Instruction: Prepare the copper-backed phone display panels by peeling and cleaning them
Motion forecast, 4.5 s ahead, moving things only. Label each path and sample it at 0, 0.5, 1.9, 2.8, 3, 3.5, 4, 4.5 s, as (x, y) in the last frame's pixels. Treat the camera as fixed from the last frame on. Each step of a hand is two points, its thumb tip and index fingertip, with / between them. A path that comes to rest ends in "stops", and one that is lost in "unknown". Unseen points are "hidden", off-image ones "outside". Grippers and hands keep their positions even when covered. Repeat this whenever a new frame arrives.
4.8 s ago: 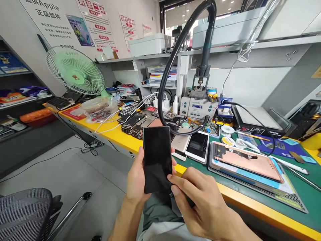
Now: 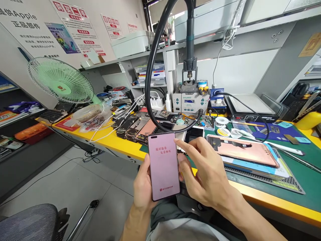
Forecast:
left hand: (150, 154)/(160, 146) (150, 153)/(164, 149) (151, 152)/(167, 147) (153, 155)/(164, 146) (152, 154)/(164, 146) (150, 154)/(160, 146) (148, 151)/(163, 148) (149, 151)/(164, 148)
right hand: (184, 158)/(176, 141) (183, 156)/(175, 141) (184, 158)/(177, 141) (178, 161)/(169, 140) (182, 160)/(174, 140) (185, 160)/(177, 143) (180, 167)/(172, 153) (179, 167)/(170, 152)

